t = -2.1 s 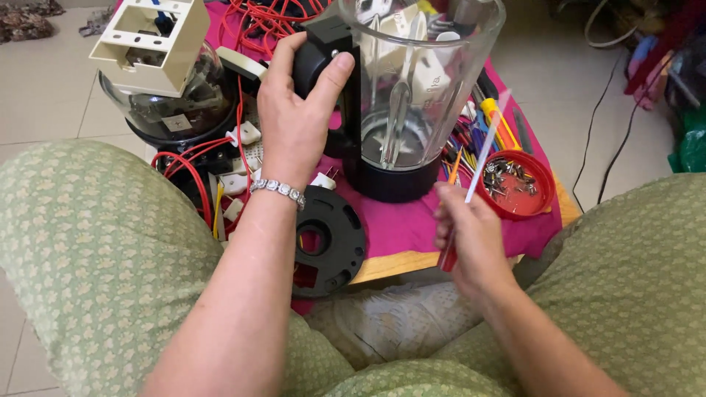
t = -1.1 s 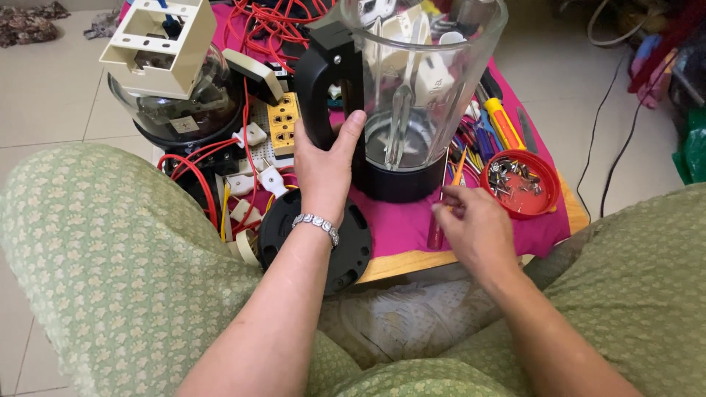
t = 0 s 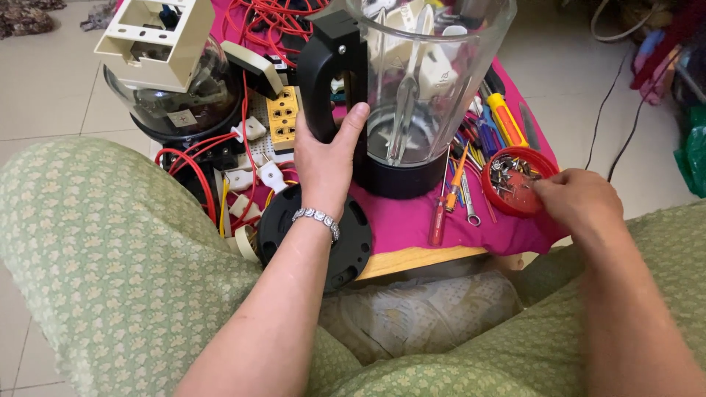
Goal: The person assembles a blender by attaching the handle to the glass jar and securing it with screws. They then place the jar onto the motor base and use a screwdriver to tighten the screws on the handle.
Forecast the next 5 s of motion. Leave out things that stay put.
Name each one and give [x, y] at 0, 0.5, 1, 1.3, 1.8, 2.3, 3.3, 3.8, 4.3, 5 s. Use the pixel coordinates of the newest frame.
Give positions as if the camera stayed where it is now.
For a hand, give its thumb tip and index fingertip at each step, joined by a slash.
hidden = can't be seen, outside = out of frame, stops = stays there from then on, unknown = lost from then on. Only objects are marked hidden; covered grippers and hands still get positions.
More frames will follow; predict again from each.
glass blender jar with black handle: [408, 92] [409, 90] [418, 86] [418, 85] [422, 86] [414, 84] [412, 93] stops
long screwdriver with red handle: [441, 198] [441, 198] [441, 198] [441, 198] [441, 198] [441, 198] [452, 205] [468, 297] [460, 314] [464, 304]
small silver screw: hidden [420, 181] [371, 154] [369, 147] [368, 144] [362, 150] hidden hidden [361, 178] [359, 170]
left hand: [362, 112]/[336, 111] [356, 114]/[329, 103] [359, 147]/[338, 116] [364, 142]/[343, 122] [367, 147]/[349, 123] [354, 147]/[336, 140] [360, 163]/[341, 152] [357, 171]/[351, 161] [349, 161]/[348, 157] [359, 159]/[350, 160]
right hand: [541, 187]/[550, 197] [426, 184]/[426, 173] [379, 157]/[381, 152] [369, 150]/[369, 150] [372, 141]/[370, 155] [367, 151]/[365, 162] [435, 215]/[454, 203] [435, 280]/[419, 279] [420, 291]/[414, 305] [431, 283]/[418, 285]

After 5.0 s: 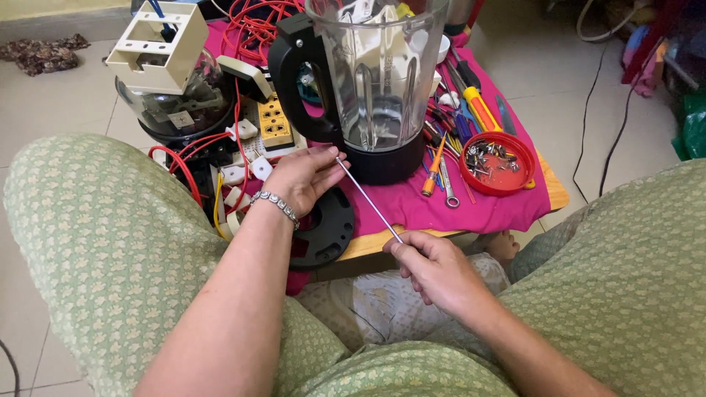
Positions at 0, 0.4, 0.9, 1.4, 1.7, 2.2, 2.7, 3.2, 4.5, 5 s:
long screwdriver with red handle: [395, 236] [395, 236] [394, 229] [393, 216] [392, 212] [393, 205] [392, 191] [395, 191] [397, 186] [392, 189]
small silver screw: [336, 158] [339, 158] [341, 151] [338, 134] [337, 128] [336, 126] [333, 125] stops
left hand: [334, 147]/[329, 150] [332, 150]/[334, 150] [335, 140]/[331, 146] [344, 142]/[330, 143] [346, 140]/[330, 144] [337, 139]/[316, 119] [337, 140]/[316, 120] [338, 141]/[320, 124] stops
right hand: [398, 250]/[389, 254] [397, 247]/[382, 254] [397, 236]/[392, 225] [393, 228]/[391, 207] [392, 221]/[389, 202] [392, 214]/[392, 196] [400, 194]/[397, 183] [400, 197]/[398, 188] [409, 185]/[400, 181] [398, 203]/[395, 184]

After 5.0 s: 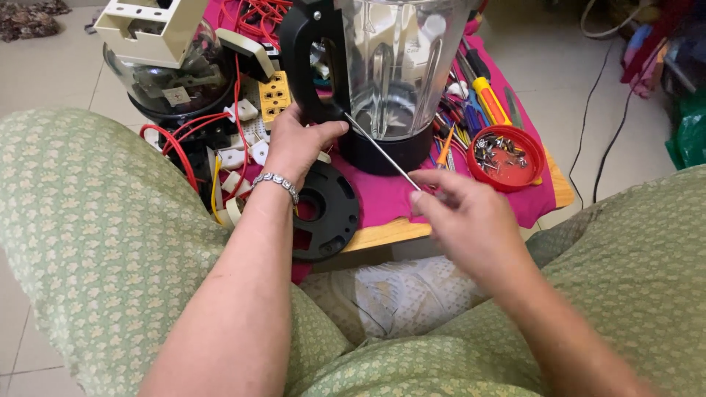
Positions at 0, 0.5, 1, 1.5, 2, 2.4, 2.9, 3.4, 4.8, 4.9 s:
right hand: [416, 200]/[412, 179] [435, 176]/[423, 182] [436, 181]/[420, 178] [425, 201]/[416, 180] [416, 188]/[410, 185] [433, 183]/[415, 187] [419, 200]/[405, 176] [414, 202]/[398, 175] [415, 203]/[409, 174] [413, 193]/[407, 169]

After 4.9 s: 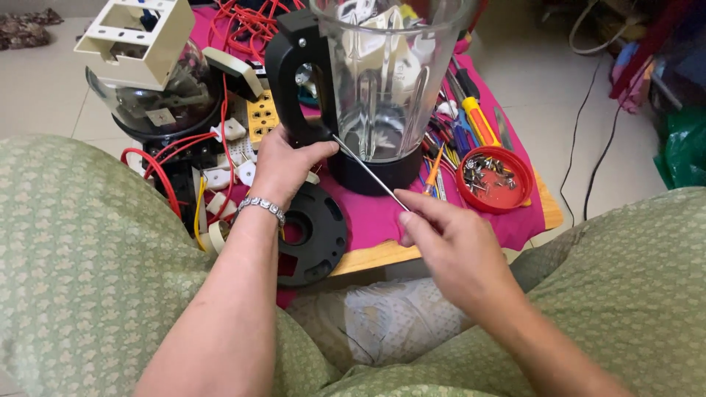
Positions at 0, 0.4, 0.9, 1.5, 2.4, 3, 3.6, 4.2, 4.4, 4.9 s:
long screwdriver with red handle: [398, 202] [405, 205] [403, 209] [399, 208] [402, 204] [396, 206] [400, 209] [404, 202] [403, 202] [418, 231]
left hand: [328, 149]/[324, 133] [333, 145]/[326, 129] [329, 151]/[324, 135] [341, 153]/[325, 128] [337, 156]/[323, 138] [342, 155]/[327, 137] [342, 152]/[325, 124] [343, 150]/[325, 121] [342, 150]/[322, 122] [307, 119]/[294, 92]
right hand: [405, 217]/[400, 191] [406, 224]/[400, 200] [426, 210]/[419, 215] [402, 212]/[390, 198] [421, 195]/[388, 191] [401, 208]/[392, 188] [399, 223]/[383, 193] [408, 196]/[390, 185] [413, 190]/[384, 184] [421, 241]/[397, 236]

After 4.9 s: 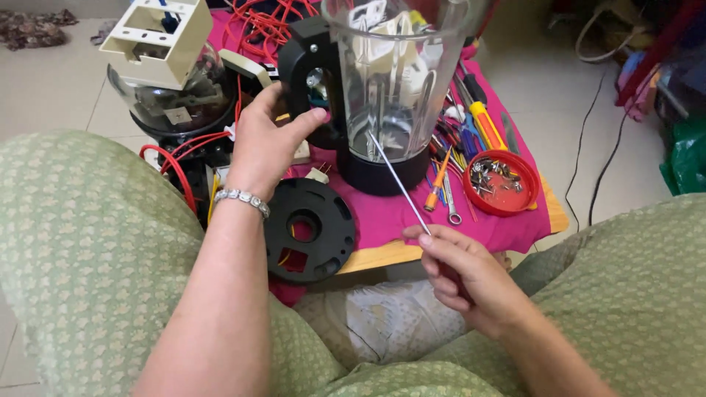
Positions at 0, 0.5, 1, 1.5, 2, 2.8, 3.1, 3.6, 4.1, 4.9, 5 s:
long screwdriver with red handle: [425, 228] [420, 227] [409, 202] [413, 172] stops
left hand: [318, 120]/[306, 94] [331, 114]/[312, 80] [329, 79]/[303, 26] [326, 80]/[295, 43] [327, 80]/[297, 42] [324, 80]/[297, 44] [326, 80]/[297, 44] [325, 80]/[299, 42] [322, 74]/[300, 42] stops
right hand: [428, 238]/[404, 234] [420, 238]/[401, 230] [412, 233]/[406, 198] [418, 198]/[411, 155] [424, 190]/[416, 153] stops

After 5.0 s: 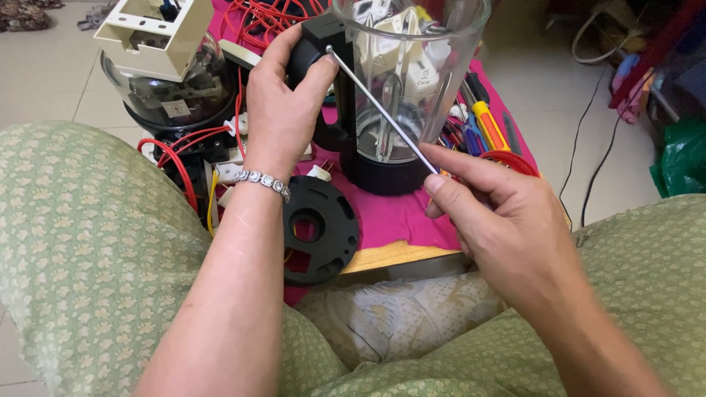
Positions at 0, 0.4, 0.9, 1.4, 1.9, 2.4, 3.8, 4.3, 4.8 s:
glass blender jar with black handle: [396, 92] [394, 93] [391, 92] [394, 87] [400, 87] [400, 86] [422, 90] [434, 87] [447, 98]
long screwdriver with red handle: [428, 165] [428, 162] [429, 163] [431, 154] [440, 172] [504, 170] hidden hidden hidden
left hand: [328, 64]/[306, 30] [331, 69]/[307, 31] [327, 78]/[307, 35] [331, 70]/[306, 28] [340, 66]/[312, 27] [338, 46]/[311, 26] [403, 63]/[391, 62] [429, 28]/[408, 46] outside/[421, 28]
right hand: [435, 186]/[424, 149] [436, 177]/[419, 148] [465, 156]/[414, 151] [445, 149]/[399, 139] [465, 169]/[410, 157] [490, 193]/[484, 181] [397, 166]/[472, 103] [432, 152]/[476, 104] [481, 151]/[433, 146]

